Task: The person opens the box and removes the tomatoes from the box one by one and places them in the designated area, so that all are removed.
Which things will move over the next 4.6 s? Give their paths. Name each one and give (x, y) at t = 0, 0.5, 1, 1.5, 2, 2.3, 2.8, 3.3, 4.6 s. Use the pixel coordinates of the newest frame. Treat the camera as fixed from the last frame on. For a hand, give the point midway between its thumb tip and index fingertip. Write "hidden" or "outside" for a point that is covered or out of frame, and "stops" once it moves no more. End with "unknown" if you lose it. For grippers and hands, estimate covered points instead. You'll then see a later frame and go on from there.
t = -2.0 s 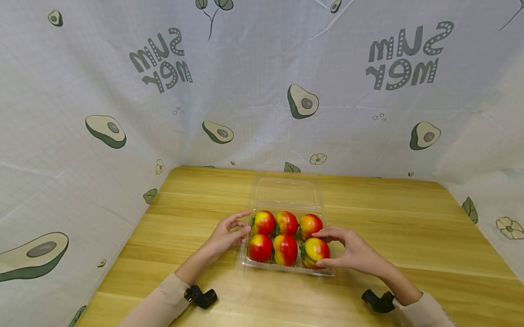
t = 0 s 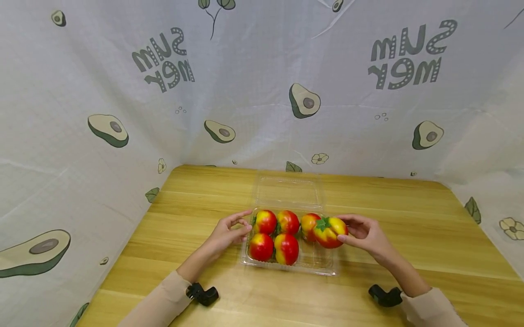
red and yellow tomato: (330, 232) (339, 225) (345, 220) (350, 215) (352, 210) (351, 208) (348, 206) stops
right hand: (348, 230) (358, 224) (365, 221) (371, 214) (373, 210) (372, 208) (369, 205) (365, 205) (364, 208)

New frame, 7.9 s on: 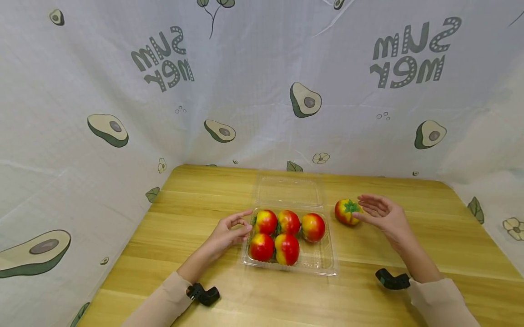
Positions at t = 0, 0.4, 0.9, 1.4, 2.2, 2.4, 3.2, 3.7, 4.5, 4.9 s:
right hand: (369, 206) (362, 206) (349, 209) (334, 216) (313, 231) (309, 233) (298, 243) (296, 245) (297, 251) (300, 253)

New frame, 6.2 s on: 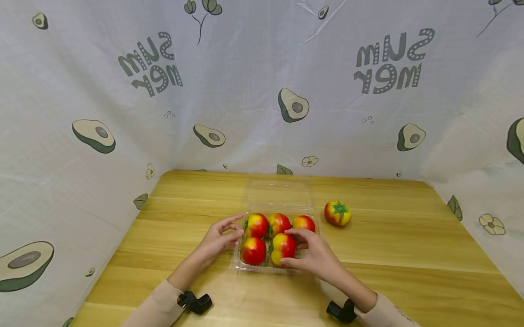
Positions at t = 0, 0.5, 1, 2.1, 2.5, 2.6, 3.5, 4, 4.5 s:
red and yellow tomato: (282, 249) (286, 245) (292, 238) (309, 227) (314, 225) (316, 225) (330, 221) (341, 217) (351, 213)
right hand: (292, 250) (296, 244) (304, 237) (325, 228) (330, 226) (331, 225) (348, 221) (358, 220) (369, 216)

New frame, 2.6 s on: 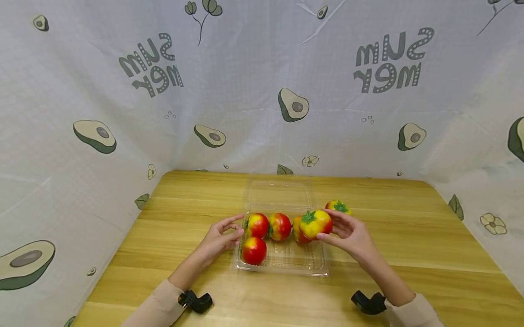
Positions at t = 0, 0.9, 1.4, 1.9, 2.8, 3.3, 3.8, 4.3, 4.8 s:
red and yellow tomato: (316, 224) (330, 221) (341, 216) (351, 213) (360, 208) (362, 207) (366, 206) stops
right hand: (332, 224) (348, 221) (358, 219) (369, 215) (378, 210) (381, 210) (385, 209) (387, 210) (388, 212)

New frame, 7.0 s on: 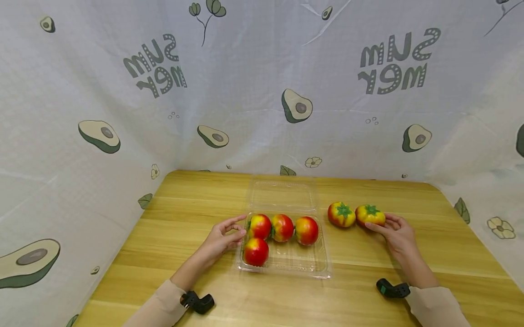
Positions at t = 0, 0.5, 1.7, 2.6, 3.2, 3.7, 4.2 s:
right hand: (385, 220) (385, 221) (390, 215) (374, 210) (349, 215) (328, 221) (309, 229)

